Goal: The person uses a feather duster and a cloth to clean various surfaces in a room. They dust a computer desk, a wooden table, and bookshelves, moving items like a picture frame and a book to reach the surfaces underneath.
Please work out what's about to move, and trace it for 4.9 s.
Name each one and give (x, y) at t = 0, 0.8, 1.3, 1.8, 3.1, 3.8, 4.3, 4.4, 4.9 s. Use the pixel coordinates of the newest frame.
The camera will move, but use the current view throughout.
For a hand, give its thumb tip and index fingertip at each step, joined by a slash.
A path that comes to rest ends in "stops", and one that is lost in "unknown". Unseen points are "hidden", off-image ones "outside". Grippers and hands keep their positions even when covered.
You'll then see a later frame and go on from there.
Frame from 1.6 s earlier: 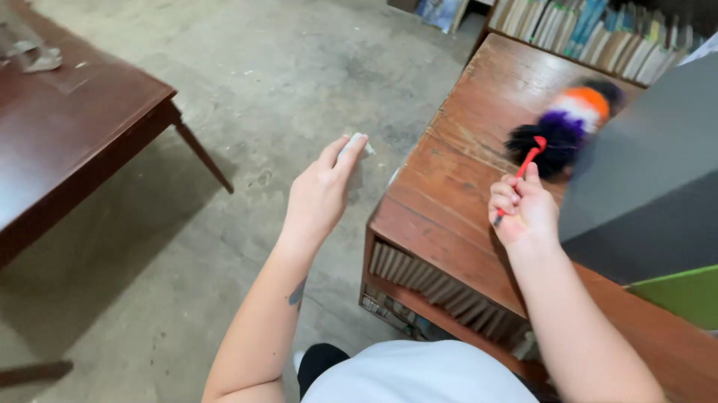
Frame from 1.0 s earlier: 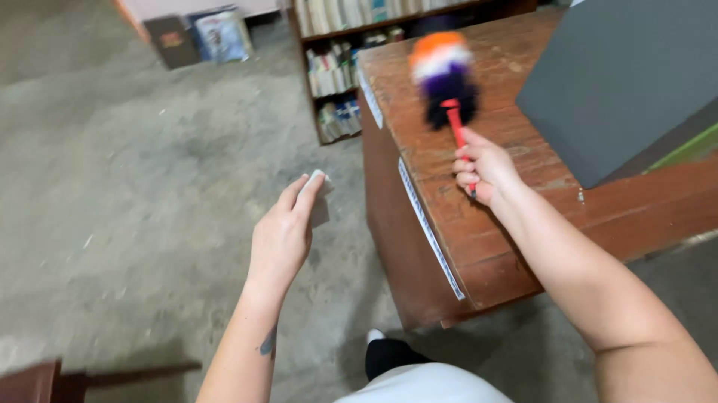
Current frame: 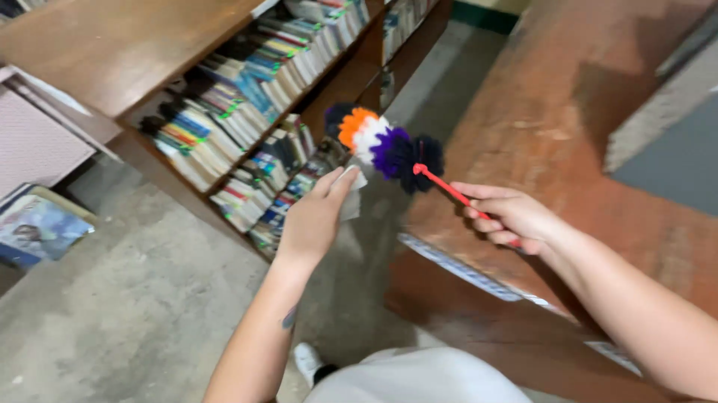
multicolored feather duster: (393, 151) (161, 42) (116, 50) (60, 32) outside outside outside outside outside
small white cloth: (352, 193) (100, 118) outside outside outside outside outside outside outside
left hand: (332, 201)/(353, 168) (81, 125)/(86, 96) outside outside outside outside outside outside outside
right hand: (471, 199)/(452, 178) (229, 88)/(215, 78) (167, 83)/(168, 76) (84, 74)/(90, 59) (77, 19)/(96, 11) outside outside outside outside

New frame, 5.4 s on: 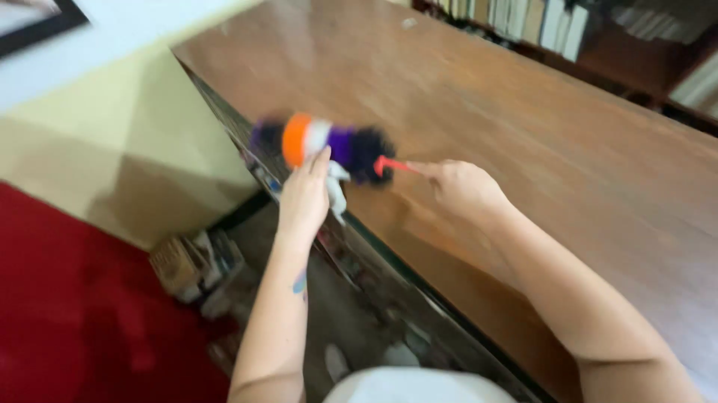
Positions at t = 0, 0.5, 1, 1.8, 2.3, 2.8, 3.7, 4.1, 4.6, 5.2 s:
multicolored feather duster: (337, 148) (300, 76) (256, 33) (365, 21) (452, 45) (612, 122) outside outside outside outside
small white cloth: (337, 188) (270, 134) (234, 106) (279, 70) (382, 93) (460, 165) (652, 301) outside outside outside
left hand: (318, 180)/(326, 151) (255, 125)/(259, 99) (220, 101)/(223, 74) (270, 61)/(279, 43) (376, 80)/(392, 66) (520, 163)/(524, 148) outside outside outside outside
right hand: (437, 186)/(412, 167) (351, 134)/(340, 122) (298, 71)/(289, 64) (343, 66)/(352, 53) (445, 104)/(453, 96) (604, 205)/(610, 184) outside outside outside unknown

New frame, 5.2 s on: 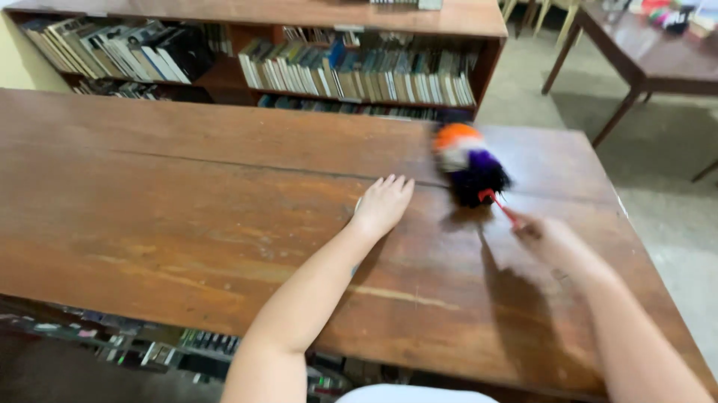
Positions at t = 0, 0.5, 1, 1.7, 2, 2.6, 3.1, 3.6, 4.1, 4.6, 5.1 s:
multicolored feather duster: (473, 166) (579, 174) (706, 179) outside outside (664, 75) (661, 31) (603, 5) outside outside outside
small white cloth: (359, 206) (485, 220) (607, 267) (702, 224) (698, 193) (631, 111) (626, 42) (557, 26) outside outside outside
left hand: (401, 197)/(403, 184) (482, 235)/(514, 213) (599, 283)/(631, 254) (699, 247)/(701, 242) (697, 211)/(689, 202) (625, 123)/(622, 119) (622, 56)/(625, 45) (561, 39)/(558, 24) (541, 10)/outside outside outside
right hand: (521, 235)/(507, 215) (624, 258)/(601, 243) (716, 269)/(706, 238) outside outside (686, 131)/(673, 121) (673, 80)/(666, 69) (617, 37)/(610, 29) (583, 9)/(579, 0) outside outside

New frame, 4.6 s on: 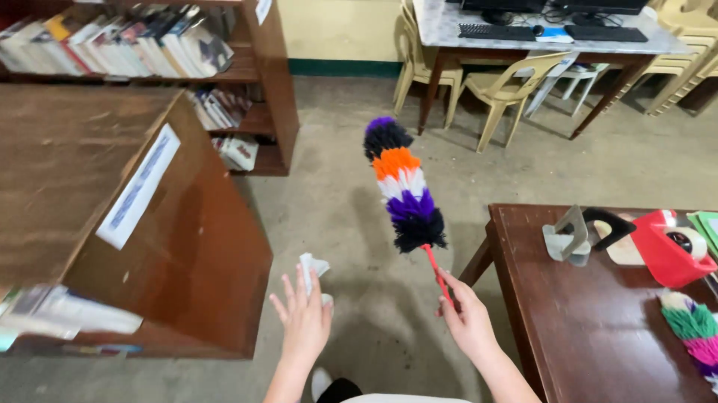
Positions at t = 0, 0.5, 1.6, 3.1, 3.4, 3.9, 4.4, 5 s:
multicolored feather duster: (409, 204) (424, 118) (676, 69) outside outside outside outside outside
small white cloth: (312, 272) (330, 150) (571, 58) outside outside outside outside outside
left hand: (329, 307)/(312, 272) (341, 181)/(335, 151) (562, 79)/(571, 59) outside outside outside outside outside
right hand: (443, 303)/(440, 273) (438, 189)/(432, 186) (631, 106)/(635, 99) outside outside outside outside outside

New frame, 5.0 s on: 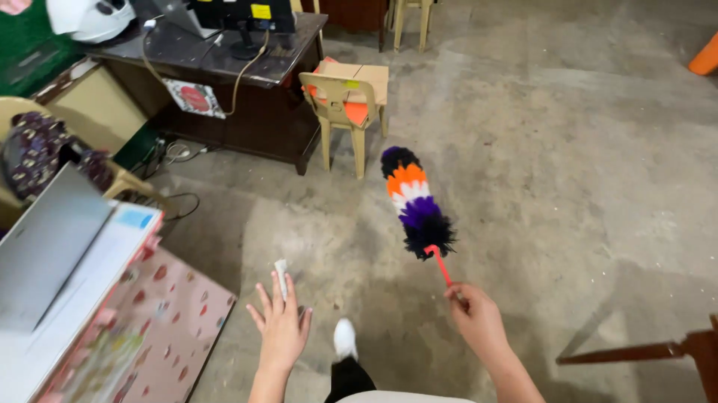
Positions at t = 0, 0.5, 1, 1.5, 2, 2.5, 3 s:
multicolored feather duster: (418, 212) (459, 80) (492, 8) outside outside outside outside
small white cloth: (282, 276) (357, 94) (426, 15) outside outside outside outside
left hand: (312, 311)/(287, 277) (365, 123)/(359, 92) (432, 38)/(428, 11) outside outside outside outside
right hand: (456, 305)/(450, 298) (462, 139)/(459, 130) (496, 52)/(493, 46) (492, 0)/outside outside outside outside

